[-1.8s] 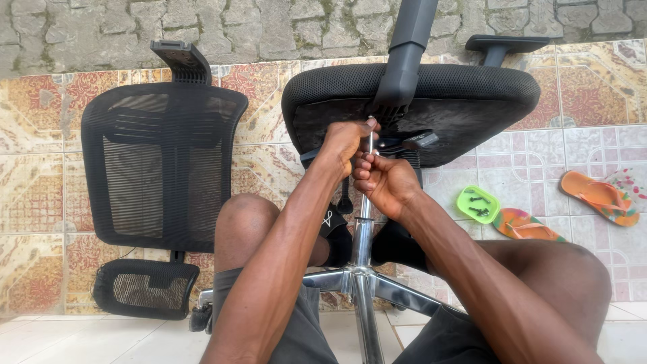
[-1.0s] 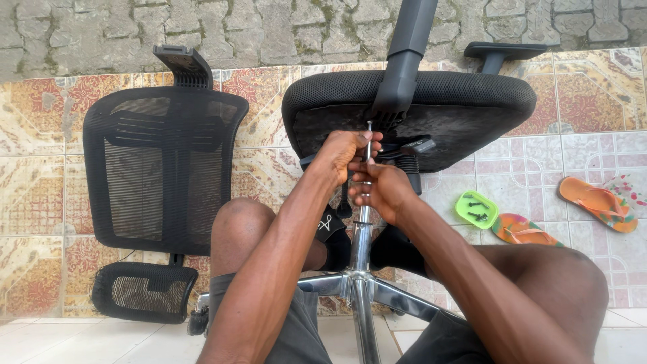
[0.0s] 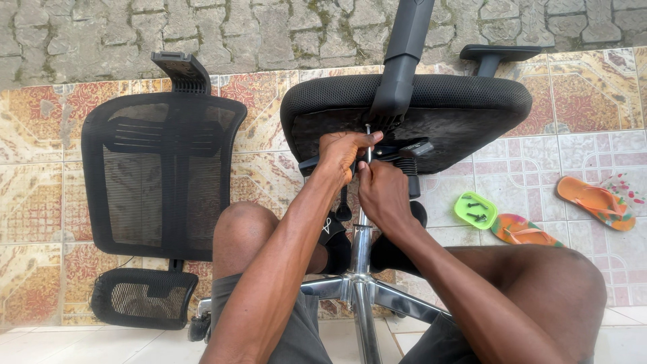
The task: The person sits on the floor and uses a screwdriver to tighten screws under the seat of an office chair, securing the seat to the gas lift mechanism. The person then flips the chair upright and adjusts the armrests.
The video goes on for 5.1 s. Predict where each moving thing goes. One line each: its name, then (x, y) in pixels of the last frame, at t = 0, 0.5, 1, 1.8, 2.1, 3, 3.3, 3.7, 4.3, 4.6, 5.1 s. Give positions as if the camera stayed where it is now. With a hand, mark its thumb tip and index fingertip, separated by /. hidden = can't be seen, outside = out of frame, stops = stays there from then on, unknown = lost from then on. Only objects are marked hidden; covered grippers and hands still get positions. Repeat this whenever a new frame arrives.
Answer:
left hand: (379, 136)/(370, 141) (377, 137)/(383, 146) (384, 136)/(376, 147) (379, 138)/(376, 146) (383, 139)/(373, 152) (380, 139)/(371, 149) (372, 137)/(382, 144) (376, 137)/(373, 143) (373, 143)/(379, 143) (377, 141)/(374, 144) (372, 136)/(377, 137)
right hand: (360, 160)/(366, 183) (383, 154)/(367, 175) (370, 166)/(365, 172) (362, 161)/(360, 170) (384, 157)/(374, 166) (384, 161)/(369, 169) (376, 156)/(374, 168) (368, 159)/(361, 170) (380, 160)/(373, 170) (379, 162)/(368, 176) (399, 152)/(376, 174)

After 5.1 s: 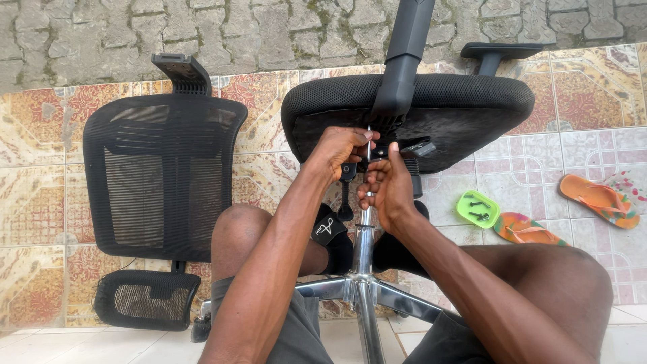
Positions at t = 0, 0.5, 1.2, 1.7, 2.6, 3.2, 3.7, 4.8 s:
right hand: (398, 150)/(375, 173) (379, 156)/(363, 170) (383, 151)/(366, 168) (374, 157)/(365, 164) (376, 150)/(369, 167) (379, 157)/(361, 168) (363, 155)/(369, 177) (381, 154)/(367, 166)

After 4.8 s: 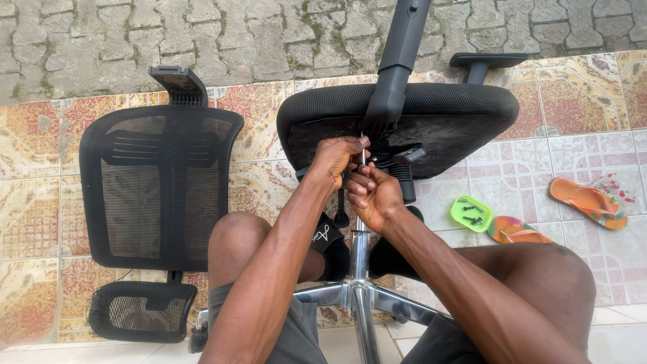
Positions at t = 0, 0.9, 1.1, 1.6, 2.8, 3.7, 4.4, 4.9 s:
right hand: (375, 162)/(362, 173) (357, 156)/(358, 181) (370, 156)/(365, 173) (353, 164)/(363, 174) (360, 164)/(375, 185) (371, 156)/(366, 170) (353, 161)/(366, 175) (358, 161)/(366, 174)

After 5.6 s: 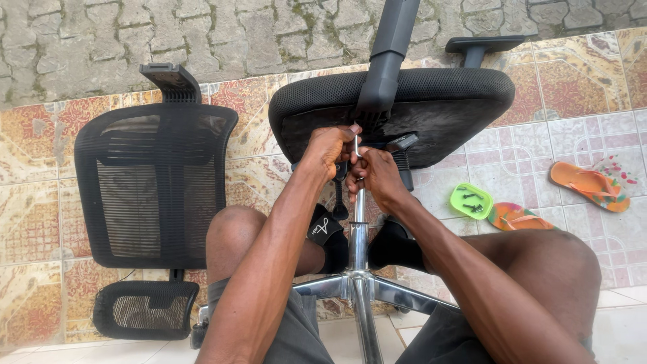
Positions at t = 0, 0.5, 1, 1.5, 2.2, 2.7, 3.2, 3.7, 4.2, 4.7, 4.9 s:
screwdriver with silver shaft: (356, 148) (370, 160) (392, 171) (384, 149) (381, 141) stops
left hand: (356, 128)/(359, 133) (378, 155)/(371, 160) (378, 156)/(369, 159) (375, 135)/(376, 137) (379, 132)/(380, 136) (384, 132)/(381, 136) (379, 128)/(388, 137) (387, 131)/(380, 140) (381, 129)/(384, 138) (382, 133)/(383, 136) (383, 134)/(382, 139)
right hand: (365, 151)/(354, 164) (369, 173)/(364, 191) (408, 187)/(407, 196) (387, 154)/(391, 167) (391, 155)/(388, 163) (379, 158)/(391, 157) (386, 150)/(376, 159) (381, 160)/(380, 159) (376, 157)/(373, 164) (384, 156)/(383, 162) (383, 156)/(381, 154)

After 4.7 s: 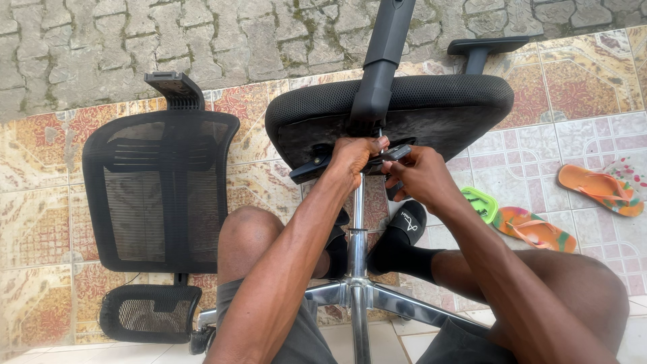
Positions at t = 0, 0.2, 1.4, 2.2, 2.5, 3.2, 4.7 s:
right hand: (387, 164)/(386, 169) (386, 163)/(384, 162) (400, 162)/(385, 165) (389, 167)/(372, 170) (380, 160)/(382, 172) stops

